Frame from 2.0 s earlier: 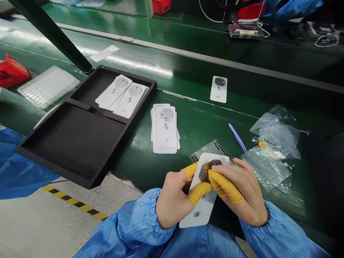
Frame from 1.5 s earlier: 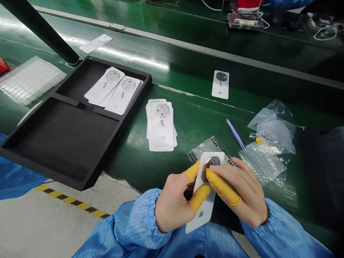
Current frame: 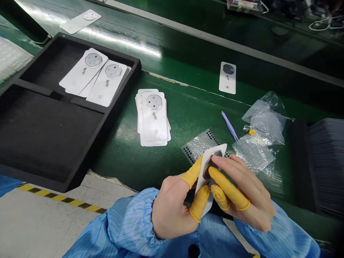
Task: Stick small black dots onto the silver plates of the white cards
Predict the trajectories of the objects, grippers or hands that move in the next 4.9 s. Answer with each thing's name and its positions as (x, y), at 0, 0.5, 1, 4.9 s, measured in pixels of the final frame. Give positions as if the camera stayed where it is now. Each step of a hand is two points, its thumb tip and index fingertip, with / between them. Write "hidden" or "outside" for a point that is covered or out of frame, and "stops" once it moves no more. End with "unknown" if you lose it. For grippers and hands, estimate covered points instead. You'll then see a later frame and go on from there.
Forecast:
white card with silver plate: (209, 181) (200, 177) (147, 115) (154, 115)
white card with silver plate: (227, 77) (227, 77) (227, 77) (211, 163)
left hand: (209, 194)/(214, 182) (204, 188)/(205, 177) (144, 112)/(137, 95) unknown
right hand: (216, 188)/(211, 173) (204, 183)/(202, 163) (219, 157)/(225, 140) (203, 159)/(202, 156)

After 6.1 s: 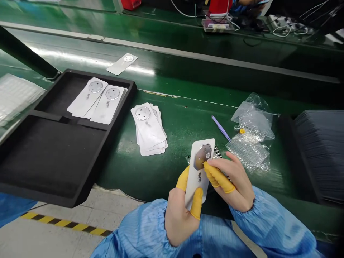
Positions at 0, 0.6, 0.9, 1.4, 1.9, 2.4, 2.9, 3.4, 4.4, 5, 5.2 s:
white card with silver plate: (199, 174) (197, 172) (194, 171) (189, 176) (174, 175) (185, 187) (190, 191) (187, 187) (179, 184) (191, 190) (192, 193)
clear sheet of black dots: (215, 156) (215, 156) (215, 156) (215, 156) (206, 174) (204, 160) (202, 154) (202, 152) (201, 155) (196, 152) (196, 152)
left hand: (198, 191)/(191, 168) (199, 190)/(192, 165) (200, 189)/(190, 164) (187, 165)/(185, 159) (174, 162)/(170, 161) (196, 174)/(195, 171) (199, 177)/(199, 171) (192, 174)/(194, 173) (184, 173)/(187, 164) (198, 184)/(197, 181) (197, 188)/(199, 183)
right hand: (218, 175)/(210, 163) (203, 181)/(200, 168) (201, 181)/(199, 163) (207, 174)/(212, 152) (219, 171)/(216, 162) (211, 157)/(203, 149) (205, 171)/(195, 166) (196, 168)/(192, 165) (200, 163)/(198, 158) (209, 183)/(195, 174) (212, 188)/(195, 181)

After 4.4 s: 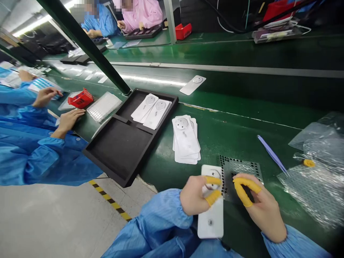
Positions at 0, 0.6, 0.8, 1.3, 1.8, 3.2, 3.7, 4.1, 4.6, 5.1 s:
white card with silver plate: (211, 201) (226, 213) (226, 217) (226, 217) (187, 138) (193, 141) stops
white card with silver plate: (193, 85) (193, 85) (193, 85) (193, 85) (193, 85) (193, 85) (225, 81) (225, 79) (280, 198) (272, 256)
clear sheet of black dots: (240, 178) (236, 173) (236, 173) (236, 173) (237, 180) (236, 176) (234, 177) (231, 178) (228, 180) (228, 180)
left hand: (217, 192)/(221, 183) (235, 210)/(233, 206) (233, 214)/(236, 210) (234, 214)/(233, 199) (183, 130)/(177, 117) (234, 182)/(230, 183) (229, 88)/(224, 82) (237, 72)/(231, 74) (256, 213)/(245, 190) (242, 255)/(240, 223)
right hand: (237, 187)/(234, 180) (250, 214)/(234, 197) (254, 223)/(232, 205) (240, 216)/(225, 193) (243, 196)/(240, 180) unknown

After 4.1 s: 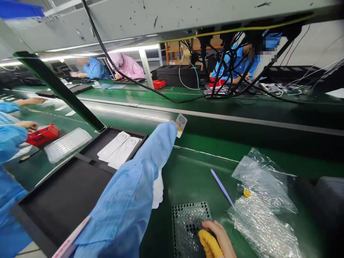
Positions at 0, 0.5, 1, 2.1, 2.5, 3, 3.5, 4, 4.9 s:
white card with silver plate: (180, 125) (185, 242) outside outside outside (134, 251) outside outside outside
clear sheet of black dots: (185, 223) (180, 226) (180, 226) (180, 226) (180, 226) (188, 236) (186, 257) (184, 232) (190, 229)
left hand: (188, 121)/(186, 121) outside/(194, 236) outside outside outside (145, 221)/(145, 203) (176, 250)/(181, 234) (178, 253)/(183, 250) (180, 254)/(186, 251)

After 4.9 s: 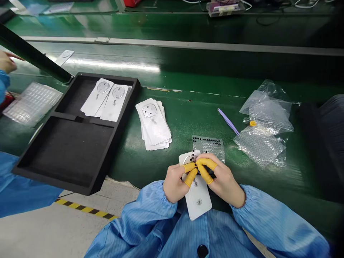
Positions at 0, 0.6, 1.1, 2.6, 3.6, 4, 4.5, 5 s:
white card with silver plate: (195, 184) (181, 186) (196, 192) (162, 129) stops
white card with silver plate: hidden hidden hidden (95, 97) (95, 97) (95, 97) (95, 97) (153, 146)
clear sheet of black dots: (208, 153) (200, 152) (200, 152) (207, 163) (208, 167) (204, 166) (201, 164) (214, 155)
left hand: (197, 171)/(201, 169) (181, 173)/(168, 146) (206, 192)/(204, 167) (196, 159)/(184, 147) (200, 163)/(200, 156) (197, 167)/(199, 159) (83, 77)/(78, 76) (148, 141)/(145, 133)
right hand: (201, 170)/(196, 163) (206, 166)/(203, 160) (211, 175)/(199, 168) (218, 179)/(210, 166) (204, 166)/(201, 156) (208, 157)/(203, 151) (211, 160)/(205, 153) (216, 159)/(212, 154)

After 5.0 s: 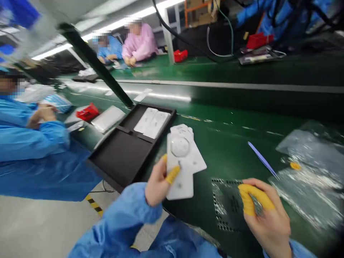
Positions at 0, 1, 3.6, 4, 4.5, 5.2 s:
white card with silver plate: (180, 166) (227, 215) (208, 190) (227, 207) (228, 209) (234, 217)
left hand: (181, 160)/(177, 153) (242, 228)/(236, 206) (202, 192)/(198, 172) (230, 217)/(229, 201) (227, 220)/(225, 225) (238, 231)/(234, 207)
right hand: (244, 195)/(240, 188) (240, 223)/(232, 196) unknown

